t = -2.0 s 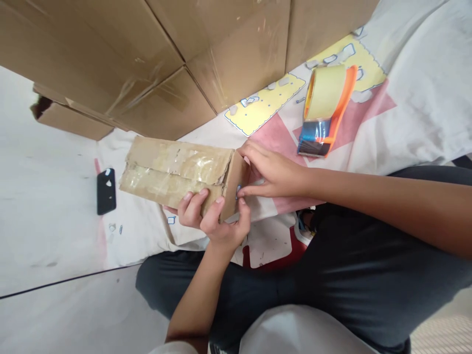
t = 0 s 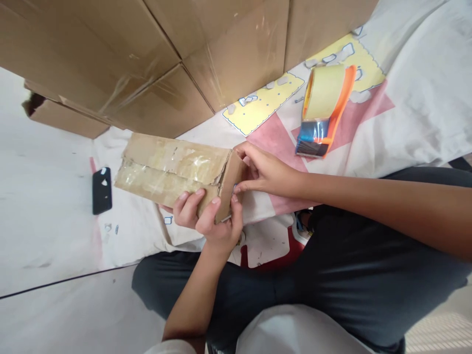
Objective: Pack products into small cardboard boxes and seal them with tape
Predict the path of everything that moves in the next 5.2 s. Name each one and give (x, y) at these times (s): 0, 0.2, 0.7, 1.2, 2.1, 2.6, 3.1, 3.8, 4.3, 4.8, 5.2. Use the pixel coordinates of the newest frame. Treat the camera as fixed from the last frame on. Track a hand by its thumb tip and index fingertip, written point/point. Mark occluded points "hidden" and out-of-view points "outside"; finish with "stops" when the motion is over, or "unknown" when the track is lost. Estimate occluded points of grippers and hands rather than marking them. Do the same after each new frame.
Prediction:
right hand: (233, 191)/(232, 162) (232, 189)/(239, 167) (234, 189)/(241, 168) (233, 188)/(242, 170) (231, 193)/(240, 169) (232, 198)/(240, 168) (232, 191)/(241, 170) (233, 185)/(240, 169) (240, 182)/(244, 170) (234, 193)/(240, 169) (233, 193)/(239, 169)

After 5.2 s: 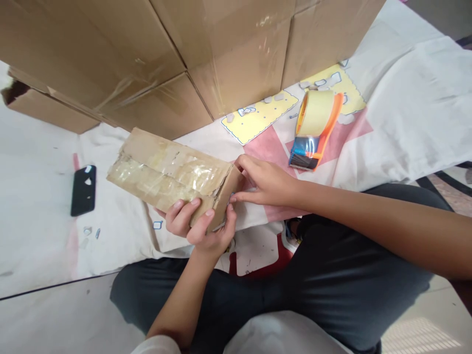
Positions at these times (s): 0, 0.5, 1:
small taped cardboard box: (173, 177) (171, 180) (230, 94)
left hand: (226, 206)/(214, 215) (226, 206)/(213, 214) (292, 190)/(299, 197)
right hand: (230, 200)/(236, 176) (228, 202)/(228, 173) (348, 189)/(342, 121)

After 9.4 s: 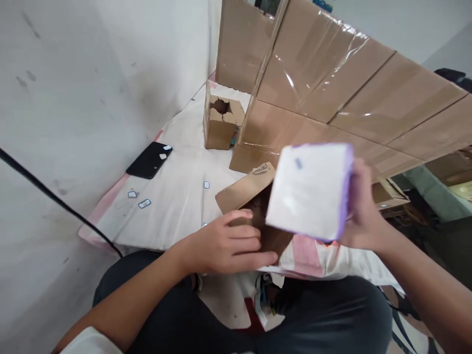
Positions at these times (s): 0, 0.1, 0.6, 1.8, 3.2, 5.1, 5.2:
small taped cardboard box: (258, 216) (254, 218) (265, 228) (263, 230) (269, 233) (271, 222) (273, 224)
purple tissue pack: (310, 192) (291, 205) (279, 220) (260, 227) (270, 226) hidden hidden
left hand: (257, 255)/(271, 255) (255, 260)/(267, 250) (243, 257)/(243, 244) (236, 258)/(238, 233) (242, 259)/(250, 226) (260, 232)/(274, 228) (263, 231)/(273, 227)
right hand: (305, 229)/(315, 165) (304, 228)/(301, 175) (299, 235)/(272, 205) (286, 230)/(256, 213) (311, 215)/(303, 205) (354, 225)/(357, 223) (343, 226)/(345, 225)

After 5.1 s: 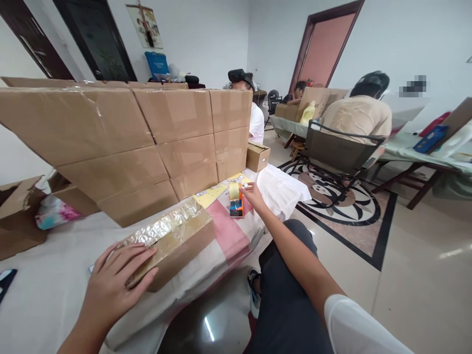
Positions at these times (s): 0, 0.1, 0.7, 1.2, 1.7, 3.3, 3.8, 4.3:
orange and blue tape dispenser: (236, 200) (237, 199) (252, 221) (263, 206) hidden (269, 202) (265, 203) (261, 204)
left hand: (148, 265)/(154, 252) (151, 261)/(155, 250) (249, 209)/(241, 177) (257, 204)/(249, 197) (274, 213)/(265, 215) (267, 228)/(260, 236) stops
right hand: (239, 189)/(243, 185) (234, 195)/(238, 192) (260, 202)/(249, 201) (278, 191)/(264, 202) unknown

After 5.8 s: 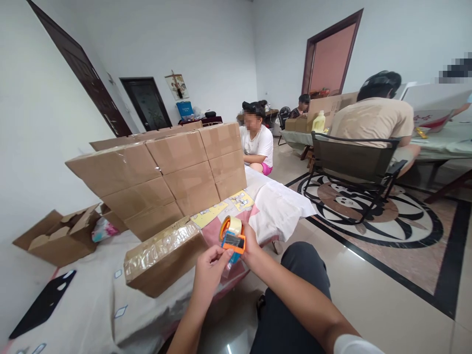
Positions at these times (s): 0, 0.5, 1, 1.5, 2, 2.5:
orange and blue tape dispenser: hidden (242, 223) (236, 215) (231, 209) stops
strip of clear tape: hidden (230, 266) (216, 241) (212, 240) (198, 244) (161, 239)
left hand: (232, 250)/(228, 264) (230, 262)/(221, 279) (221, 237)/(220, 231) (213, 243)/(214, 235) (202, 250)/(194, 230) (158, 266)/(157, 245)

